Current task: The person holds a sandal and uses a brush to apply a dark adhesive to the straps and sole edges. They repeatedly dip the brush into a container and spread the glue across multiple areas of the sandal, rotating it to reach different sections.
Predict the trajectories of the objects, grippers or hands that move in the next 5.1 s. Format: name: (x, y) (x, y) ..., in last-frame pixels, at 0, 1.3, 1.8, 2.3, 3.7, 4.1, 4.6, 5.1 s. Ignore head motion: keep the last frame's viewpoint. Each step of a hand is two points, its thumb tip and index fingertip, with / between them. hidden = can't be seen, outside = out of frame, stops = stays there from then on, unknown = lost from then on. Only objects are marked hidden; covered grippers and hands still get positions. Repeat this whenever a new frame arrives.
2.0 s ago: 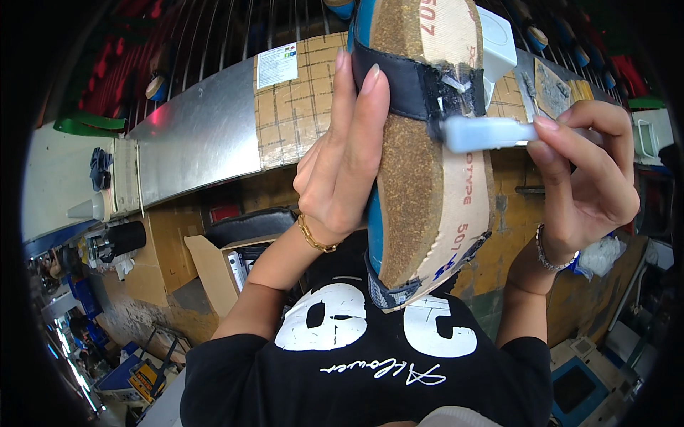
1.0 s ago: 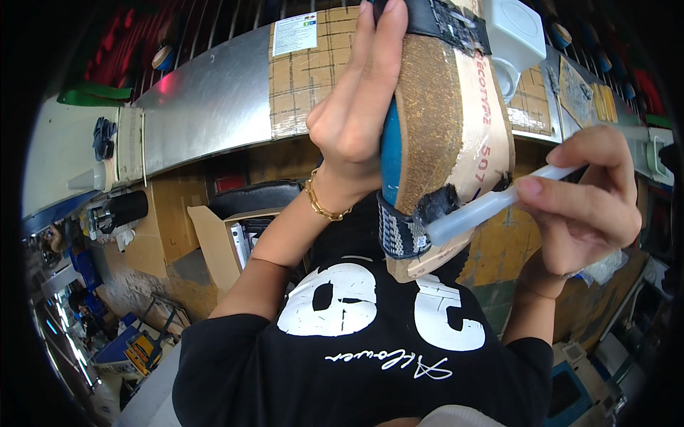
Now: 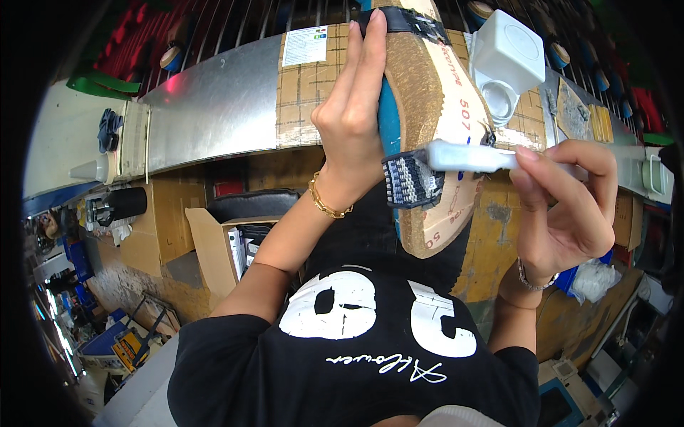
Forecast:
blue cork-soled sandal with dark straps: (430, 123) (402, 118) (393, 140) (372, 140) (459, 143) (467, 153) (466, 149) (448, 137)
pale blue glue brush with dark bristles: (497, 160) (462, 215) (469, 189) (517, 221) (506, 140) (529, 114) (509, 173) (494, 110)
left hand: (412, 81)/(372, 17) (393, 93)/(375, 34) (404, 111)/(390, 54) (386, 121)/(371, 68) (402, 78)/(467, 103) (411, 103)/(476, 133) (398, 72)/(484, 103) (374, 55)/(465, 79)
right hand: (508, 168)/(522, 145) (469, 213)/(471, 190) (476, 198)/(484, 171) (512, 206)/(512, 182) (519, 144)/(530, 125) (547, 132)/(557, 113) (533, 155)/(537, 131) (508, 129)/(523, 112)

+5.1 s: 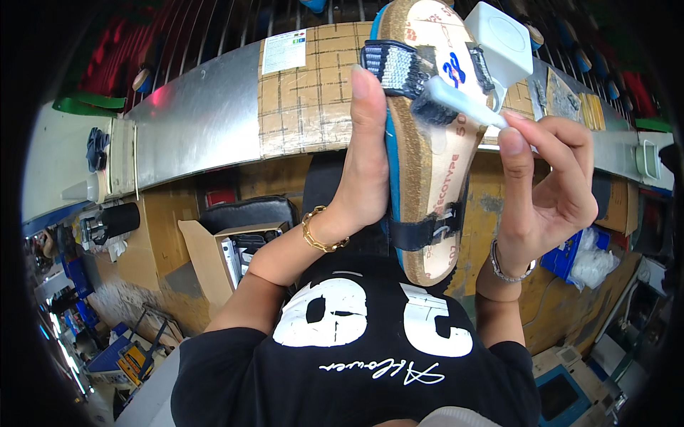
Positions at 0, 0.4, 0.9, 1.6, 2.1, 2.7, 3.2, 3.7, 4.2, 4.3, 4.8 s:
blue cork-soled sandal with dark straps: (430, 144) (438, 149) (434, 155) (411, 147) (405, 152) (347, 108) (352, 108) (372, 109) (399, 135) (400, 137) (402, 146)
pale blue glue brush with dark bristles: (479, 111) (492, 105) (480, 151) (468, 183) (462, 223) (443, 166) (454, 178) (449, 200) (440, 204) (448, 231) (444, 210)
left hand: (342, 64)/(447, 78) (358, 61)/(457, 79) (289, 55)/(464, 48) (296, 53)/(405, 55) (300, 52)/(404, 56) (230, 74)/(307, 25) (230, 74)/(306, 30) (292, 38)/(367, 33) (344, 31)/(426, 52) (343, 34)/(430, 57) (341, 42)/(434, 71)
right hand: (494, 130)/(509, 112) (514, 125)/(525, 101) (502, 153)/(506, 133) (494, 187)/(492, 164) (481, 229)/(479, 201) (461, 175)/(465, 153) (475, 192)/(477, 163) (464, 196)/(463, 182) (449, 205)/(450, 186) (455, 230)/(457, 212) (454, 208)/(453, 193)

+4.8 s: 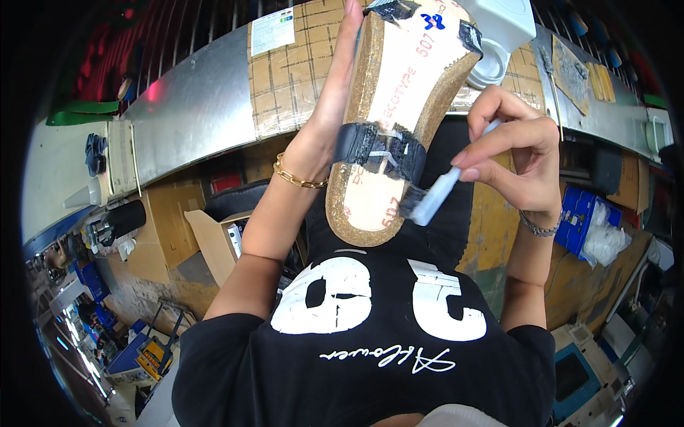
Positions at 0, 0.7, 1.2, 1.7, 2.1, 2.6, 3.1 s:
blue cork-soled sandal with dark straps: (398, 112) (332, 79) (168, 23) (168, 34) stops
pale blue glue brush with dark bristles: (449, 179) (426, 87) (508, 96) (490, 82) (531, 92) (503, 67) (504, 77)
blue cork-soled sandal with dark straps: hidden outside outside outside outside (281, 50) (295, 118)
left hand: (323, 11)/(428, 33) (269, 36)/(333, 31) (153, 31)/(179, 16) outside outside (207, 53)/(268, 7) (378, 95)/(279, 35)
right hand: (460, 177)/(457, 160) (451, 93)/(450, 77) (511, 107)/(512, 99) (495, 86)/(486, 83) (543, 106)/(541, 89) (518, 78)/(519, 68) (515, 85)/(506, 85)

